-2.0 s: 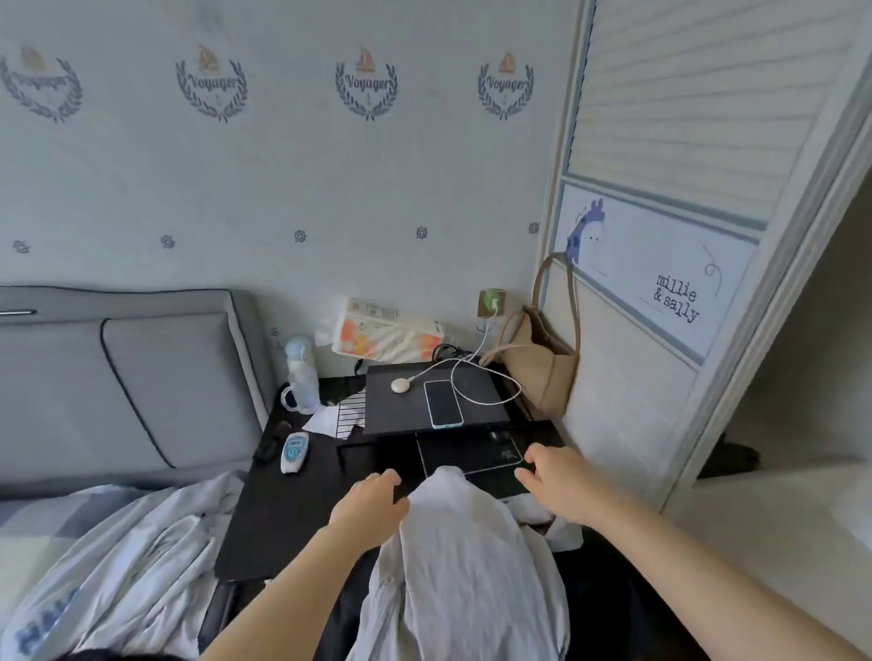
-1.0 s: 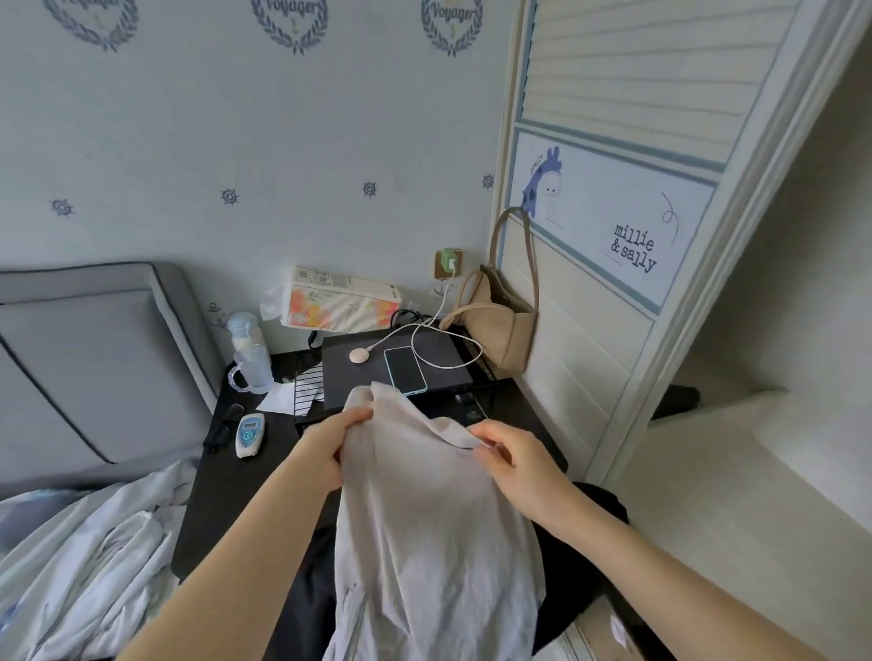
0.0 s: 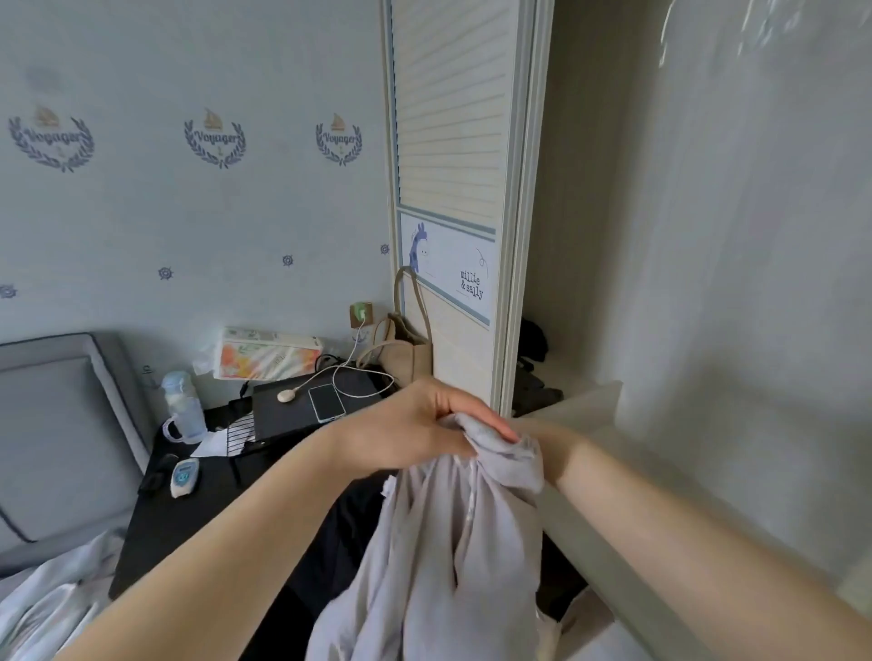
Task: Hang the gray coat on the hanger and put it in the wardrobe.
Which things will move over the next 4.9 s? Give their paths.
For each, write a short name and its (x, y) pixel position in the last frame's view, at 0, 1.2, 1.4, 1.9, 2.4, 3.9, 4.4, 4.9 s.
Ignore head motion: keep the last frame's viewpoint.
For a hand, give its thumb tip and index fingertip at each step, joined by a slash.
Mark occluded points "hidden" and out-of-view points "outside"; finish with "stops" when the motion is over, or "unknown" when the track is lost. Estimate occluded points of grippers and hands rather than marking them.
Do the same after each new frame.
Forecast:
gray hooded coat: (443, 559) (579, 454) (542, 441) (474, 418) (516, 452) (566, 406) (608, 341) (630, 267)
left hand: (472, 447)/(513, 426) (481, 336)/(491, 352) (472, 243)/(482, 256) (508, 254)/(503, 251) (457, 387)/(447, 317) (541, 301)/(549, 322) (601, 211)/(607, 224) (685, 138)/(689, 149)
right hand: (499, 416)/(490, 433) (728, 302)/(709, 296) (689, 367)/(679, 366) (534, 384)/(557, 403) (586, 296)/(582, 321) (706, 336)/(711, 350) (694, 299)/(711, 309) (844, 103)/(852, 121)

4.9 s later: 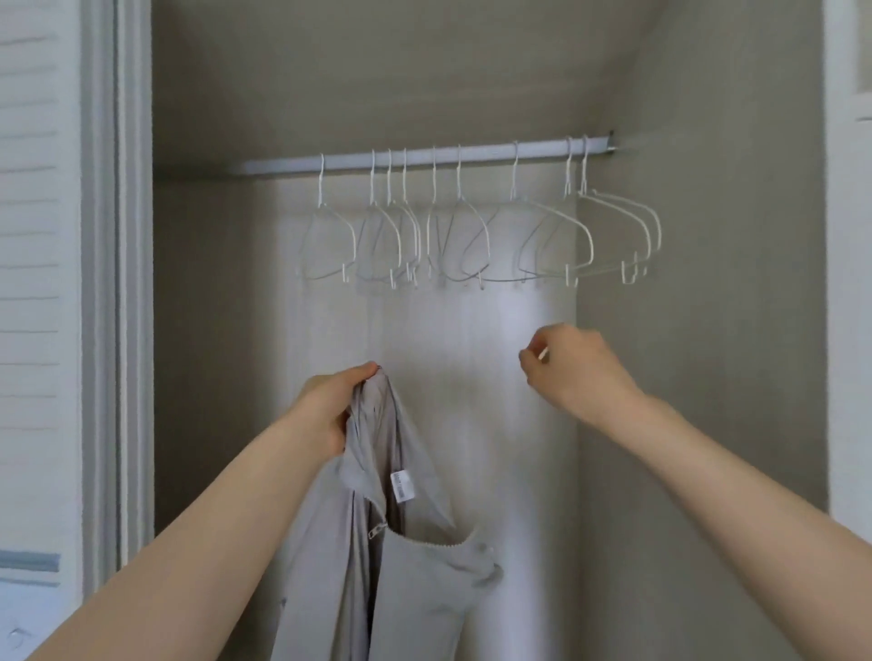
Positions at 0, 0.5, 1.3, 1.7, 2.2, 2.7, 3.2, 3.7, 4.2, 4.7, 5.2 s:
gray hooded coat: (375, 559) (408, 492) (415, 483) (424, 526) outside outside outside outside outside outside outside
white wire hanger: (610, 232) (609, 227) (605, 212) (634, 282) (685, 469) outside outside outside outside outside outside
left hand: (382, 370)/(386, 380) (411, 348)/(414, 359) (409, 358)/(412, 370) (434, 384)/(436, 392) (447, 508)/(443, 504) (403, 651)/outside outside outside outside/(310, 632) outside outside
right hand: (526, 351)/(530, 365) (617, 169)/(625, 155) (613, 187)/(609, 197) (650, 258)/(650, 268) (734, 460)/(728, 472) outside outside outside outside outside outside

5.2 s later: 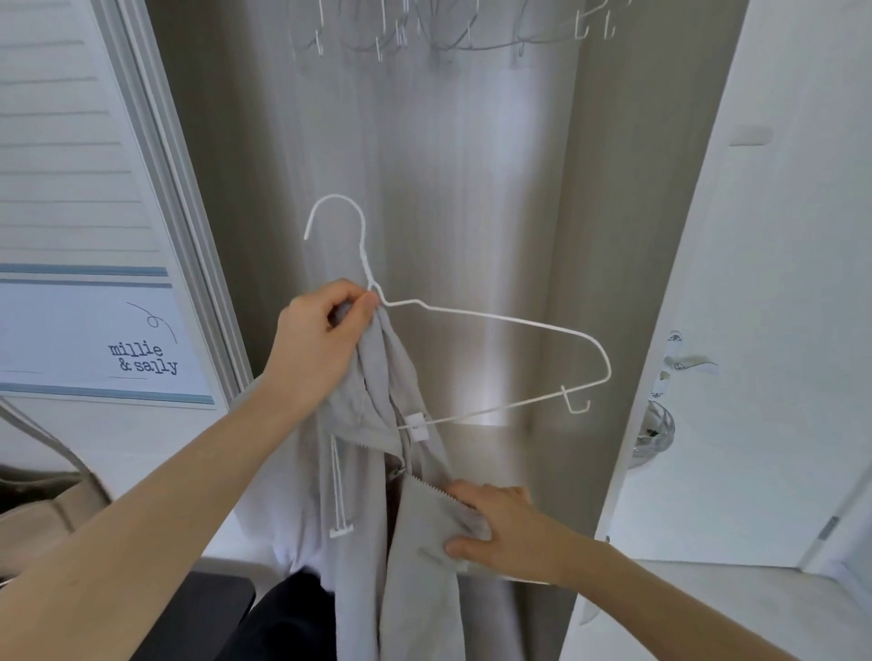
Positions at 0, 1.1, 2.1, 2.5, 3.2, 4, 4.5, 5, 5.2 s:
gray hooded coat: (375, 518) (421, 519) (417, 498) (417, 514) (406, 551) (475, 508) (455, 506) (437, 476) (442, 455)
white wire hanger: (409, 361) (361, 385) (368, 393) (361, 395) (354, 434) (417, 380) (427, 384) (430, 327) (442, 320)
left hand: (372, 294)/(373, 316) (349, 328)/(352, 333) (361, 328)/(356, 354) (345, 333)/(320, 361) (349, 379)/(324, 395) (399, 320)/(375, 349) (408, 319)/(389, 342) (361, 293)/(321, 329) (361, 270)/(338, 310)
right hand: (446, 545)/(440, 511) (620, 419)/(580, 411) (647, 337)/(624, 328) (653, 370)/(626, 361) (639, 516)/(596, 487) (574, 347)/(574, 291) (516, 346)/(515, 344) (572, 338)/(587, 317) (553, 330)/(584, 338)

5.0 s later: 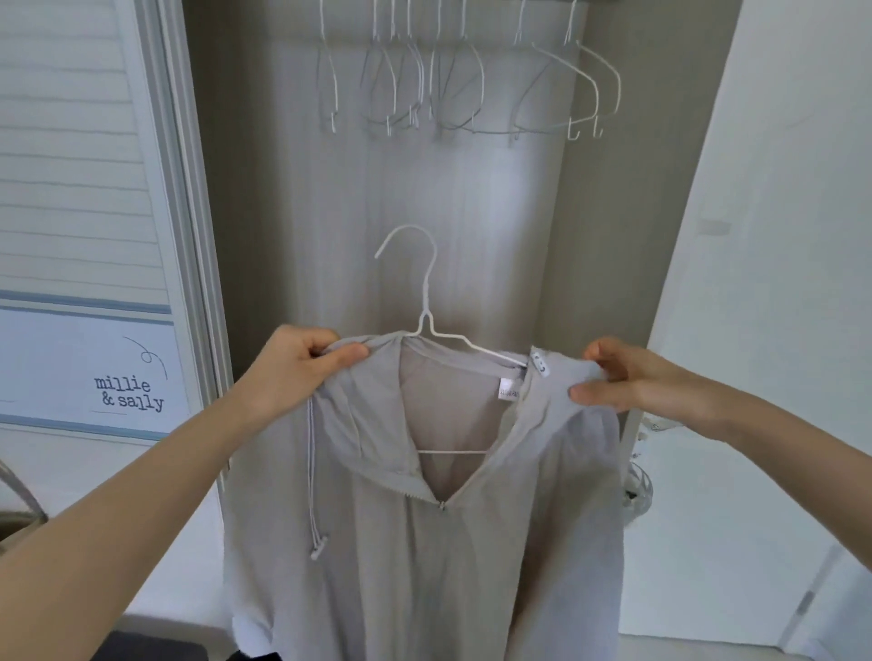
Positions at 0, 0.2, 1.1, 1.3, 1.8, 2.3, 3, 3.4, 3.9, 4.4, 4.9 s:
gray hooded coat: (429, 532) (435, 510) (550, 368) (577, 290) (574, 251) (570, 203) (564, 214) (577, 242) (572, 203) (553, 220) (527, 286)
white wire hanger: (429, 382) (441, 375) (571, 202) (595, 163) (595, 116) (589, 50) (579, 94) (595, 84) (595, 29) (581, 81) (569, 88)
left hand: (367, 346)/(324, 377) (367, 323)/(341, 359) (611, 319)/(570, 212) (589, 306)/(580, 204) (568, 273)/(565, 232) (549, 224)/(549, 191) (569, 250)/(561, 189) (620, 194)/(619, 120) (590, 162)/(588, 97) (536, 241)/(551, 223) (518, 265)/(523, 258)
right hand: (562, 401)/(575, 381) (545, 392)/(573, 401) (608, 194)/(591, 194) (634, 156)/(611, 157) (640, 108)/(624, 129) (618, 25)/(623, 35) (623, 66)/(624, 80) (641, 60)/(636, 74) (621, 12)/(623, 15) (605, 66)/(606, 76) (571, 147)/(589, 122)

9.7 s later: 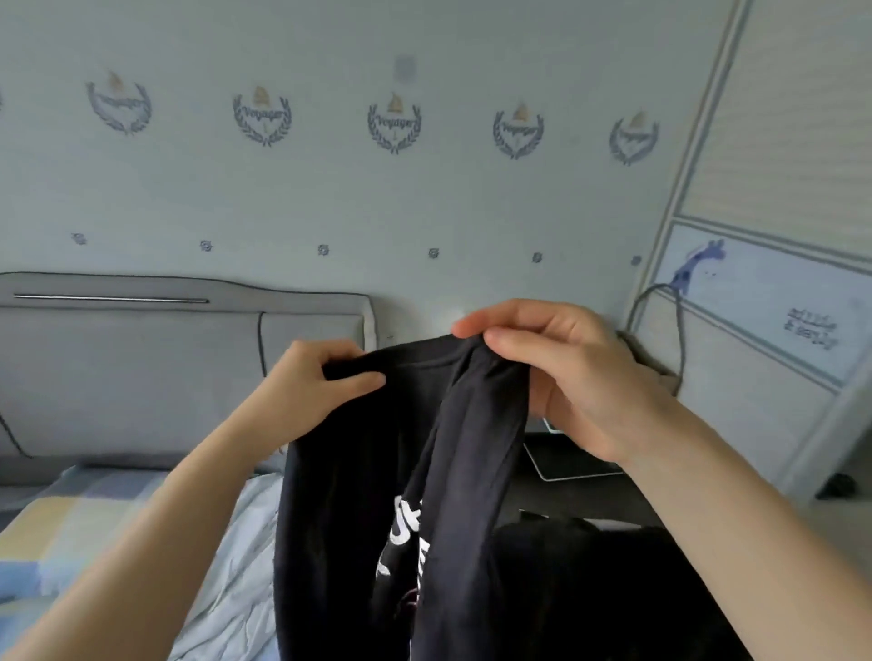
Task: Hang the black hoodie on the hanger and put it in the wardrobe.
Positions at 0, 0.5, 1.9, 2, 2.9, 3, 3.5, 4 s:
black hoodie: (402, 504) outside outside outside outside outside outside outside
left hand: (380, 379)/(372, 385) outside outside outside outside outside outside outside
right hand: (486, 343)/(457, 343) outside outside outside outside outside unknown

